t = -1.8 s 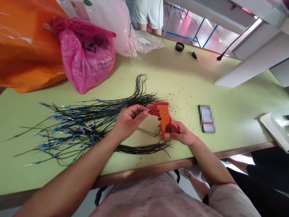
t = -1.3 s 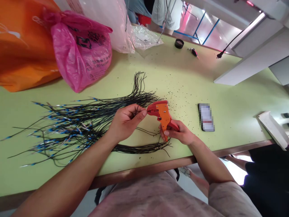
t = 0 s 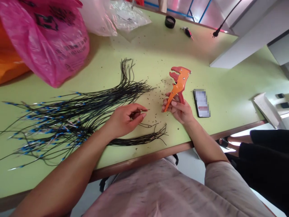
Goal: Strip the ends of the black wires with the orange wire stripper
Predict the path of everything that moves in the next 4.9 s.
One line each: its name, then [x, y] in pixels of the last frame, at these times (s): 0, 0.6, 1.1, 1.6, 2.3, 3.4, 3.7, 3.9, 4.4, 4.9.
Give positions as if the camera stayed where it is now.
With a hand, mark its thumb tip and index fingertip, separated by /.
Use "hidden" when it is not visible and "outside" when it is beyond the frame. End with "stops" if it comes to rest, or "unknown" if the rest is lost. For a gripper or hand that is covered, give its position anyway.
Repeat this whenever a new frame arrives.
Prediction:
orange wire stripper: [180, 84] [178, 85] [168, 95] [160, 105] [158, 107] [180, 84] [180, 85] [178, 86] [177, 86] [175, 88]
black wire with blue tip: [138, 113] [144, 124] [139, 114] [133, 103] [132, 105] [137, 116] [144, 127] hidden hidden hidden
left hand: [147, 115]/[146, 112] [149, 128]/[147, 125] [149, 116]/[144, 114] [141, 104]/[138, 106] [140, 107]/[136, 109] [144, 115]/[144, 109] [148, 130]/[144, 125] [150, 137]/[149, 134] [137, 110]/[136, 110] [129, 109]/[128, 110]
right hand: [171, 104]/[167, 96] [170, 105]/[166, 97] [168, 117]/[162, 109] [166, 126]/[158, 120] [160, 121]/[158, 122] [173, 101]/[168, 97] [173, 102]/[168, 98] [172, 103]/[166, 98] [171, 104]/[165, 99] [169, 106]/[164, 100]

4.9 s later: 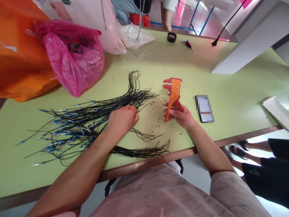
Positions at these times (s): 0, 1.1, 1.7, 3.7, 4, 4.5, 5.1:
orange wire stripper: [175, 94] [125, 161] [134, 157] [152, 108] [171, 100] [165, 102] [170, 100]
black wire with blue tip: [138, 110] [133, 106] [138, 110] [139, 112] [147, 107] [141, 105] [154, 115]
left hand: [134, 114]/[133, 115] [132, 108]/[133, 108] [136, 112]/[138, 111] [150, 112]/[145, 114] [151, 108]/[149, 107] [146, 106]/[142, 107] [158, 117]/[153, 118]
right hand: [169, 111]/[166, 105] [142, 176]/[130, 166] [150, 167]/[144, 160] [157, 136]/[154, 124] [168, 121]/[165, 112] [165, 122]/[161, 115] [160, 116]/[160, 108]

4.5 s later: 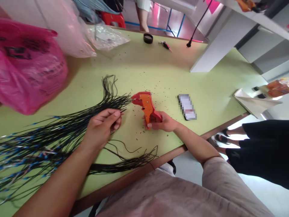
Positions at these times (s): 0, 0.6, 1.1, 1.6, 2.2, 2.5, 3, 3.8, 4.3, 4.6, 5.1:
orange wire stripper: [147, 107] [152, 104] [150, 105] [150, 105] [152, 106] [144, 114] [143, 115] [144, 114] [147, 109] stops
black wire with blue tip: [119, 113] [137, 122] [135, 122] [138, 122] [126, 115] [120, 112] [122, 113] [120, 116] [121, 117] [124, 115] [124, 116]
left hand: [126, 114]/[121, 115] [140, 123]/[136, 125] [138, 119]/[134, 116] [141, 125]/[137, 125] [129, 115]/[125, 117] [122, 112]/[120, 114] [126, 114]/[123, 116] [126, 116]/[120, 120] [123, 112]/[125, 106] [128, 115]/[128, 114] [127, 115]/[124, 116]
right hand: [148, 127]/[144, 121] [142, 122]/[142, 114] [142, 123]/[142, 116] [142, 122]/[142, 117] [149, 126]/[146, 119] [146, 134]/[142, 128] [144, 134]/[142, 130] [140, 130]/[150, 130] [147, 129]/[144, 124] stops

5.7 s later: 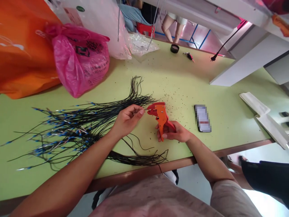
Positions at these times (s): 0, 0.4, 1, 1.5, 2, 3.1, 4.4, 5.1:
orange wire stripper: [162, 117] [161, 118] [162, 118] [181, 103] [171, 108] stops
black wire with blue tip: [142, 111] [142, 113] [141, 114] [145, 120] [146, 133] hidden hidden hidden
black wire with blue tip: hidden hidden hidden hidden hidden hidden [133, 114] [138, 118]
left hand: [148, 112]/[143, 113] [148, 114]/[144, 115] [148, 115]/[142, 118] [150, 121]/[152, 118] [151, 132]/[152, 121] unknown
right hand: [163, 137]/[157, 131] [161, 137]/[157, 131] [158, 131]/[164, 134] [173, 118]/[170, 115] [166, 124]/[163, 121] [165, 124]/[163, 121] stops

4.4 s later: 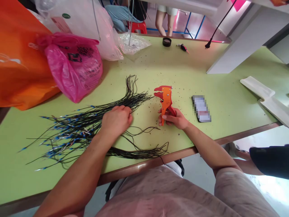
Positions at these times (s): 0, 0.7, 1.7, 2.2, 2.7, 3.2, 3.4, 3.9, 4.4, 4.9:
orange wire stripper: [166, 101] [167, 100] [173, 96] [163, 104] [165, 105] [166, 106] [161, 106] [160, 110] [161, 110] [168, 100]
black wire with blue tip: [131, 112] [137, 116] [146, 107] [142, 101] [145, 102] [149, 103] [141, 104] [141, 105] [141, 106] [140, 104]
left hand: [129, 115]/[129, 115] [134, 119]/[134, 115] [152, 109]/[150, 109] [147, 104]/[147, 104] unknown
right hand: [162, 117]/[160, 114] [162, 117]/[160, 113] [167, 112]/[166, 108] [165, 122]/[161, 117] unknown

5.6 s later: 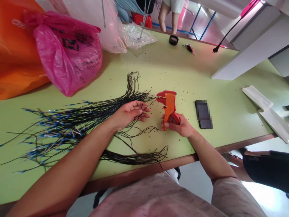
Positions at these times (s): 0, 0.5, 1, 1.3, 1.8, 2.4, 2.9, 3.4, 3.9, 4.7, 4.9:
orange wire stripper: [170, 106] [139, 111] [150, 103] [159, 100] [145, 107] [156, 117] [155, 119] [156, 118] [172, 102] [174, 101] [174, 103]
black wire with blue tip: [140, 112] [135, 120] [141, 108] [141, 113] [137, 114] [128, 111] [128, 114] [128, 115] [130, 112] [148, 124] [147, 126]
left hand: [148, 112]/[145, 107] [147, 112]/[146, 104] [149, 112]/[150, 104] [147, 111]/[145, 102] [144, 115]/[135, 119] [138, 113]/[133, 112] [138, 116]/[134, 115] [138, 117]/[132, 118] [137, 110]/[139, 113] [150, 121]/[154, 123] [152, 123]/[154, 126]
right hand: [165, 124]/[163, 121] [148, 118]/[144, 110] [145, 115]/[146, 110] [150, 113]/[152, 110] [148, 121]/[149, 115] [155, 141]/[151, 129] [152, 140]/[152, 134] [151, 134]/[158, 135] [164, 119]/[162, 116] [164, 119]/[163, 113] [163, 126]/[162, 120]

